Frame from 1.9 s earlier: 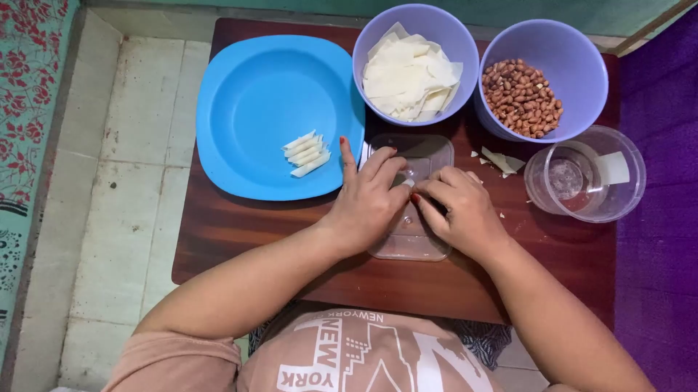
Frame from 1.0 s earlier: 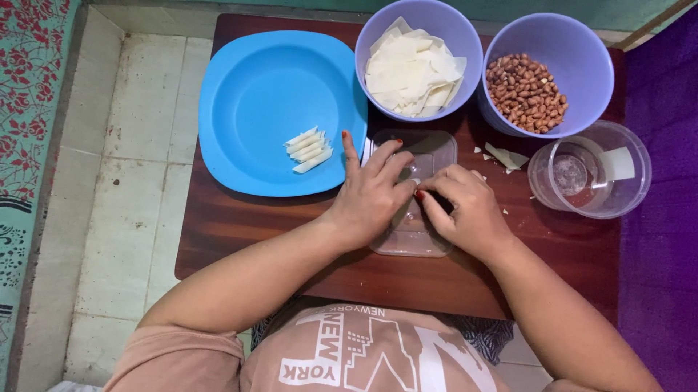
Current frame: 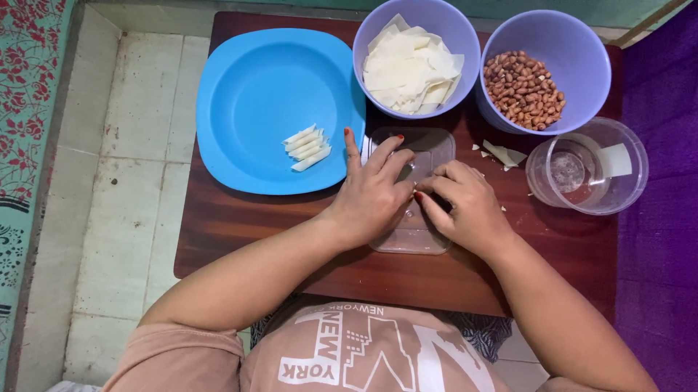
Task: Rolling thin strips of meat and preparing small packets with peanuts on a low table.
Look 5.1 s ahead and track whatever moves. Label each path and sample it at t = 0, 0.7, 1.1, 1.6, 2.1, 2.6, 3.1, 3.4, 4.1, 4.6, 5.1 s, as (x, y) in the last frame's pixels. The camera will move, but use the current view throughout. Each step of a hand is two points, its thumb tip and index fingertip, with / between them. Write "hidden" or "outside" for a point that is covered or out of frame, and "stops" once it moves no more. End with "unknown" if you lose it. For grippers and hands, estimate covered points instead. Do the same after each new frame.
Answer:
small rolled white packet: (416, 188) (420, 195) (427, 195) (428, 197) (400, 178) (294, 124) (294, 129) (294, 129) (297, 128) (297, 131) (292, 134)
left hand: (410, 188)/(407, 183) (412, 192)/(414, 185) (422, 197)/(428, 193) (416, 202)/(423, 192) (400, 179)/(389, 182) (291, 130)/(295, 128) (291, 126)/(295, 132) (292, 125)/(294, 129) (293, 131)/(299, 130) (293, 133)/(297, 131) (290, 127)/(297, 123)
right hand: (421, 194)/(422, 188) (424, 199)/(423, 194) (432, 204)/(431, 208) (430, 201)/(426, 199) (427, 198)/(424, 186) (430, 191)/(429, 178) (431, 190)/(430, 183) stops

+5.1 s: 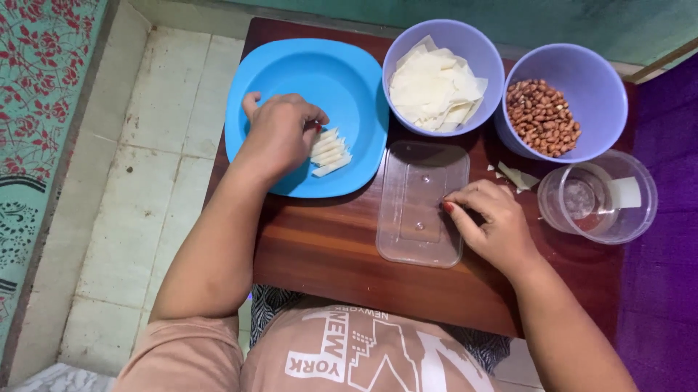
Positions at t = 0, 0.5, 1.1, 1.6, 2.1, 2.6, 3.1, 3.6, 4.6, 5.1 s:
thin white wrapper sheet: hidden hidden (470, 85) (477, 70) (453, 175) (429, 206) (431, 204) (427, 215) (428, 199) (433, 204)
left hand: (315, 130)/(323, 127) (401, 107)/(404, 92) (455, 99)/(455, 79) (456, 76)/(453, 75) (443, 173)/(447, 154) (420, 214)/(435, 192) (413, 207)/(434, 184) (414, 209)/(428, 206) (415, 219)/(419, 214) (416, 225)/(416, 218)
right hand: (447, 204)/(446, 199) (448, 211)/(447, 204) (447, 211)/(445, 205) (448, 213)/(446, 207) (466, 213)/(488, 164) (447, 212)/(448, 187) (444, 209)/(441, 190) (457, 207)/(447, 200) (459, 213)/(436, 202) (612, 172)/(605, 147)

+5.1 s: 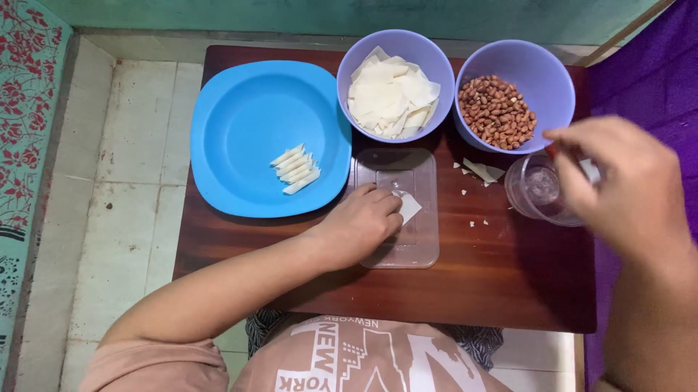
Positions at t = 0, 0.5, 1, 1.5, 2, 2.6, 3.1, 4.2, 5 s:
right hand: (567, 155)/(557, 131) (533, 104)/(516, 88) (540, 108)/(520, 102) (496, 122)/(483, 89) (527, 154)/(521, 88) (555, 94)/(542, 71) (552, 106)/(522, 88) (530, 132)/(519, 121) (412, 224)/(424, 218)

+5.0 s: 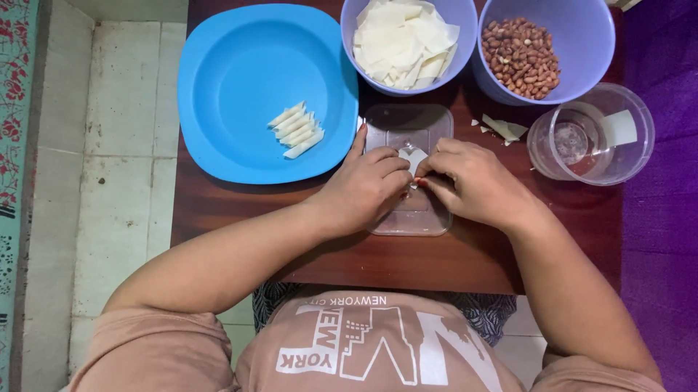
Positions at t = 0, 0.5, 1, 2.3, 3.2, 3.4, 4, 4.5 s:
right hand: (423, 187)/(436, 180) (423, 185)/(423, 178) (418, 182)/(419, 176) (421, 184)/(420, 176) (419, 181)/(416, 172) (417, 179)/(418, 172) (419, 176)/(420, 171) (434, 171)/(414, 165)

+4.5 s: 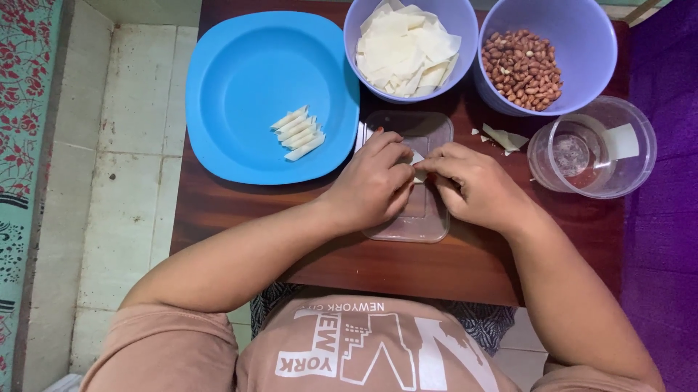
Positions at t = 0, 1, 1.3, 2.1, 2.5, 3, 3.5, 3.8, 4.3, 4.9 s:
right hand: (440, 178)/(420, 171) (425, 183)/(425, 176) (423, 182)/(426, 176) (440, 178)/(423, 168) (426, 182)/(426, 171) (431, 178)/(426, 163) (435, 174)/(422, 156) (428, 180)/(426, 167) (426, 175)/(427, 167) (427, 181)/(426, 171)

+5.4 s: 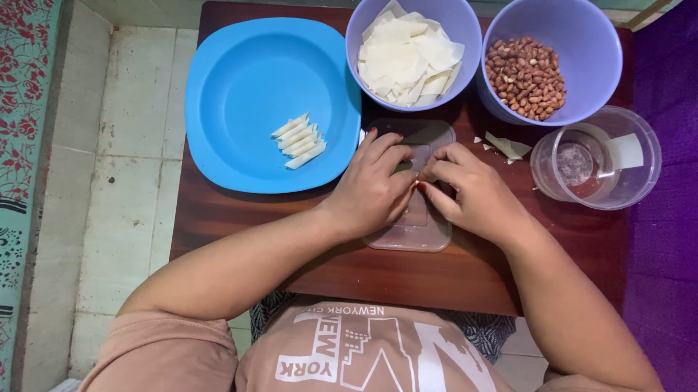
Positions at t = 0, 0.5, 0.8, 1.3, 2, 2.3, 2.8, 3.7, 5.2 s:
thin white wrapper sheet: (417, 181) (417, 178) (417, 181) (418, 192) (427, 192) (433, 190) (312, 87) (289, 105) (298, 112)
left hand: (415, 181)/(414, 173) (415, 179)/(412, 175) (415, 176)/(412, 169) (408, 195)/(406, 194) (419, 198)/(428, 190) (413, 199)/(423, 189) (298, 96)/(306, 83) (276, 110)/(277, 105) (280, 115)/(286, 111)
right hand: (424, 186)/(427, 179) (424, 187)/(428, 178) (424, 190)/(422, 176) (422, 195)/(418, 190) (428, 201)/(428, 205) (427, 214)/(423, 194) (435, 201)/(428, 177) (432, 202)/(426, 181) (432, 204)/(425, 187)

